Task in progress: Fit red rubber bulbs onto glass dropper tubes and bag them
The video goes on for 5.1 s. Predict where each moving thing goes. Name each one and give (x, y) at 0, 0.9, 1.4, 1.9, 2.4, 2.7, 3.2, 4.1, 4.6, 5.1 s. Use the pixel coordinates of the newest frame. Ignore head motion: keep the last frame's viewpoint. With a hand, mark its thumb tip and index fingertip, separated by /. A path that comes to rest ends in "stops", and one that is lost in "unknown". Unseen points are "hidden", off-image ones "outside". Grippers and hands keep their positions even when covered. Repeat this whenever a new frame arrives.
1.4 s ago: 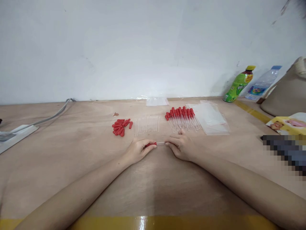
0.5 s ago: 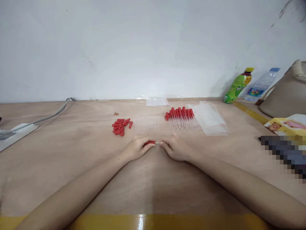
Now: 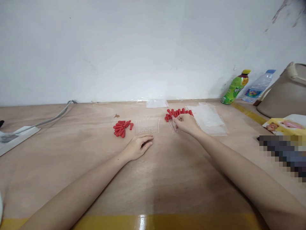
red rubber bulb: (131, 127) (131, 127) (129, 125) (130, 126) (147, 135) (149, 138) (150, 137) (152, 144) (150, 141) (151, 144)
glass dropper tube: hidden (159, 124) (164, 127) (167, 133) (165, 134) (163, 136) (160, 138) (161, 144) (160, 141) (161, 144)
left hand: (152, 143)/(156, 139) (152, 144)/(156, 139) (134, 128)/(136, 126) (132, 126)/(133, 124) (146, 136)/(147, 134) (151, 140)/(152, 138) (150, 138)/(154, 137) (154, 145)/(156, 145) (155, 144)/(155, 142) (155, 147)/(157, 145)
right hand: (175, 120)/(175, 126) (160, 123)/(163, 127) (167, 127)/(169, 128) (172, 135)/(173, 137) (171, 137)/(167, 135) (168, 139)/(164, 138) (167, 140)/(164, 140) (166, 143)/(164, 145) (167, 141)/(165, 143) (164, 144)/(163, 147)

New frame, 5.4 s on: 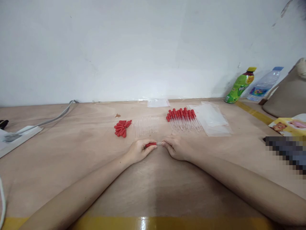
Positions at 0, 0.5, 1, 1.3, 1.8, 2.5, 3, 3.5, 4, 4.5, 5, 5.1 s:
red rubber bulb: (151, 144) (171, 118) (167, 117) (165, 116) (162, 117) stops
glass dropper tube: (161, 144) (177, 125) hidden hidden hidden (166, 125) stops
red rubber bulb: hidden hidden hidden hidden hidden hidden (123, 126) (151, 142) (150, 136) (155, 139) stops
glass dropper tube: hidden hidden hidden hidden (159, 124) (163, 129) (164, 139) (167, 144) (166, 142) (166, 138) stops
left hand: (155, 146)/(157, 144) (152, 147)/(155, 135) (153, 151)/(158, 138) unknown
right hand: (163, 143)/(163, 147) (178, 125)/(178, 130) (171, 116)/(173, 119) (168, 123)/(169, 125) (161, 121)/(165, 124) (169, 131)/(170, 132) (170, 139)/(167, 140) (173, 144)/(169, 145) (173, 141)/(170, 143) stops

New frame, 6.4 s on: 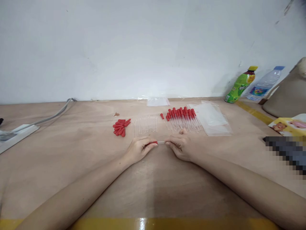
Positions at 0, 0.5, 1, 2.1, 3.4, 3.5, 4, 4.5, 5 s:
red rubber bulb: (154, 143) (152, 141) (152, 144) (154, 145) hidden hidden (164, 118) stops
red rubber bulb: hidden hidden hidden hidden hidden hidden hidden (116, 125) (132, 132)
glass dropper tube: hidden hidden hidden hidden (157, 124) (156, 124) (165, 132) (168, 133) (168, 134)
left hand: (156, 145)/(158, 143) (155, 143)/(157, 142) (156, 145)/(157, 144) (155, 148)/(157, 140) (154, 160)/(162, 144) (154, 160)/(161, 144) (142, 134)/(143, 131) (119, 124)/(115, 123) (126, 121)/(128, 121)
right hand: (168, 142)/(165, 144) (171, 140)/(166, 141) (170, 141)/(166, 144) (165, 144)/(168, 149) (158, 122)/(159, 121) (156, 123)/(157, 123) (168, 138)/(166, 139) (168, 137)/(173, 137) (172, 136)/(174, 138)

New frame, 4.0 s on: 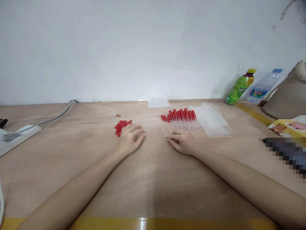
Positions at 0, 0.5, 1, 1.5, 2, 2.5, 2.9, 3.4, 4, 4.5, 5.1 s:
red rubber bulb: hidden (118, 126) (133, 133) (151, 141) (155, 140) (156, 143) (156, 143) (154, 143) (154, 144) stops
glass dropper tube: (165, 133) (169, 134) (169, 135) (167, 137) (164, 140) (165, 142) (164, 143) (163, 143) (164, 144) (163, 145) (166, 146)
left hand: (144, 134)/(144, 132) (121, 125)/(117, 124) (127, 122)/(129, 122) (153, 142)/(155, 138) (156, 141)/(159, 140) (157, 144)/(159, 144) (158, 144)/(159, 144) (157, 145)/(158, 143) (158, 146)/(159, 145) (159, 148)/(160, 145) (156, 147)/(159, 140)
right hand: (169, 139)/(167, 140) (169, 138)/(174, 138) (173, 137)/(175, 139) (171, 139)/(167, 137) (169, 143)/(163, 141) (169, 142)/(163, 141) (168, 143)/(163, 143) (167, 144)/(164, 145) (169, 143)/(167, 145) (166, 144)/(165, 147) (170, 144)/(168, 148)

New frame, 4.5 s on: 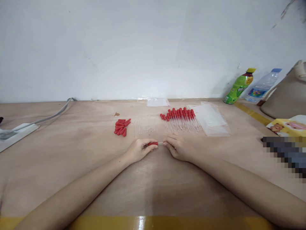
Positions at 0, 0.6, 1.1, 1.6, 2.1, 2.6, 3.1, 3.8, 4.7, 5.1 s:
red rubber bulb: (153, 144) (155, 143) (166, 116) (165, 114) hidden hidden hidden hidden hidden hidden
glass dropper tube: (162, 144) (165, 145) (170, 123) hidden hidden hidden hidden hidden hidden hidden
pile of red rubber bulbs: (122, 127) (122, 127) (122, 127) (122, 127) (122, 127) (123, 126) (126, 127) (131, 126) stops
red rubber bulb: hidden hidden hidden hidden hidden hidden hidden (129, 131) (151, 141) (151, 136)
glass dropper tube: hidden hidden hidden hidden hidden (156, 126) (162, 128) (166, 133) (167, 133) (163, 136)
left hand: (157, 147)/(158, 144) (154, 146)/(157, 139) (154, 147)/(159, 140) (154, 147)/(159, 139) (150, 143)/(152, 140) (125, 123)/(122, 119) (129, 119)/(130, 122) (137, 129)/(133, 127) (151, 146)/(153, 137) (153, 138)/(155, 136)
right hand: (165, 143)/(163, 146) (168, 143)/(167, 147) (168, 118)/(170, 123) (162, 120)/(165, 124) (162, 123)/(163, 124) (157, 123)/(159, 123) (164, 130)/(165, 130) (169, 137)/(172, 135) (172, 134)/(171, 135) (169, 138)/(164, 137)

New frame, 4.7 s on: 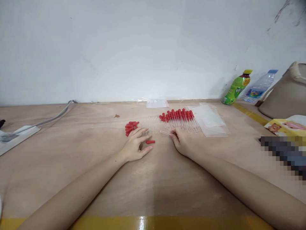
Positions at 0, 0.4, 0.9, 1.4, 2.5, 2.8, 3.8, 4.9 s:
red rubber bulb: (151, 142) (151, 137) (151, 141) (152, 144) (150, 144) (150, 143) (168, 115) hidden
glass dropper tube: (166, 134) (162, 137) (161, 141) (161, 143) (160, 143) (160, 144) (171, 122) hidden
left hand: (151, 147)/(153, 138) (152, 139)/(154, 137) (154, 143)/(156, 141) (156, 146)/(157, 145) (156, 147)/(156, 145) (156, 146)/(156, 144) (155, 150)/(161, 143) (136, 135)/(136, 135)
right hand: (171, 135)/(170, 135) (168, 139)/(164, 138) (166, 142)/(160, 142) (168, 144)/(164, 145) (163, 143)/(162, 146) (163, 143)/(165, 150) (169, 118)/(171, 122) (171, 140)/(174, 142)

